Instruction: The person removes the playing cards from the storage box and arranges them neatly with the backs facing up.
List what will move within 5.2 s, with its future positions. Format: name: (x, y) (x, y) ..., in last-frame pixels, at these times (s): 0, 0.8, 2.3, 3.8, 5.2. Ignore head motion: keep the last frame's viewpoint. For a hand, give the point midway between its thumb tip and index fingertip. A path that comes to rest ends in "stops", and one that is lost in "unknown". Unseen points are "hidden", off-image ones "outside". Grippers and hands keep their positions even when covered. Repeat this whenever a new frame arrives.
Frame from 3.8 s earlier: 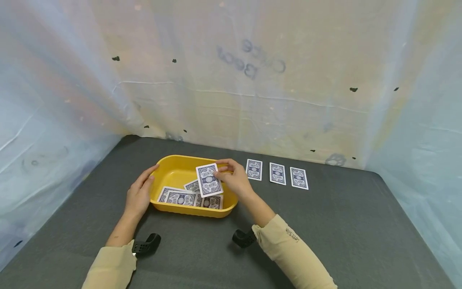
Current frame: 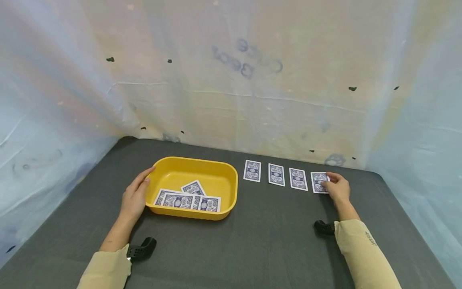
right hand: (324, 179) (321, 181) (302, 170) (257, 168) (206, 175)

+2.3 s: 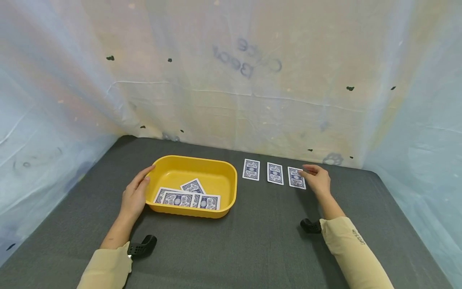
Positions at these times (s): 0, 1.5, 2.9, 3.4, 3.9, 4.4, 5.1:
right hand: (301, 169) (256, 167) (205, 173) (191, 179) (178, 187) (177, 198) (182, 200)

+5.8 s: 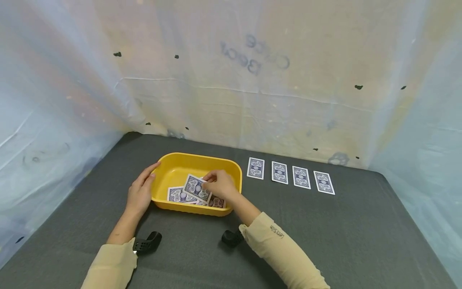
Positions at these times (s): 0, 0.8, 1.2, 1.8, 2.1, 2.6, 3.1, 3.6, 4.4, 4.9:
blue-backed playing card: (198, 189) (210, 179) (217, 177) (243, 176) (253, 178) (257, 188) (256, 196) stops
right hand: (199, 185) (211, 174) (220, 172) (245, 171) (255, 174) (259, 184) (258, 192) (256, 192) (254, 189) (241, 171)

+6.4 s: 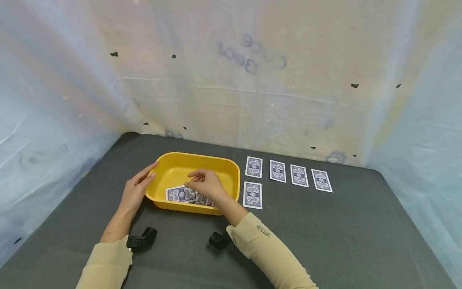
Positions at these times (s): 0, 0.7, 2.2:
blue-backed playing card: (180, 194) (182, 193) (201, 181)
right hand: (183, 181) (181, 194) (199, 176)

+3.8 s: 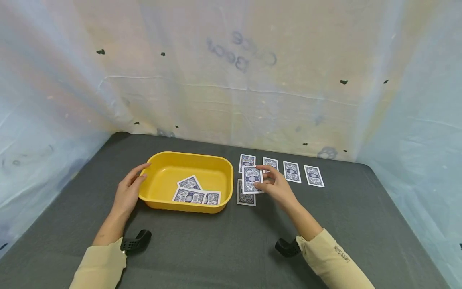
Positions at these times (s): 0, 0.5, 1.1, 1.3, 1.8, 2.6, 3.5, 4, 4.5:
blue-backed playing card: (253, 180) (268, 187) (270, 193) stops
right hand: (253, 176) (267, 184) (271, 190) (271, 191) (270, 193) (267, 194) (266, 185) (254, 178) (239, 173)

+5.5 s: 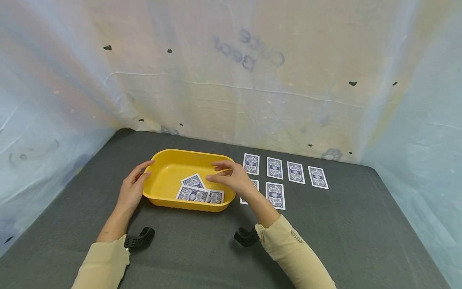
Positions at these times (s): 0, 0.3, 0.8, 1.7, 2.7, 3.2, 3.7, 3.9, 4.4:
blue-backed playing card: (193, 194) (193, 194) (193, 194) (191, 196) (194, 195) (195, 189) (197, 182) (198, 180) (204, 176)
right hand: (206, 172) (196, 176) (190, 183) (190, 196) (193, 194) (193, 185) (197, 175) (198, 172) (204, 168)

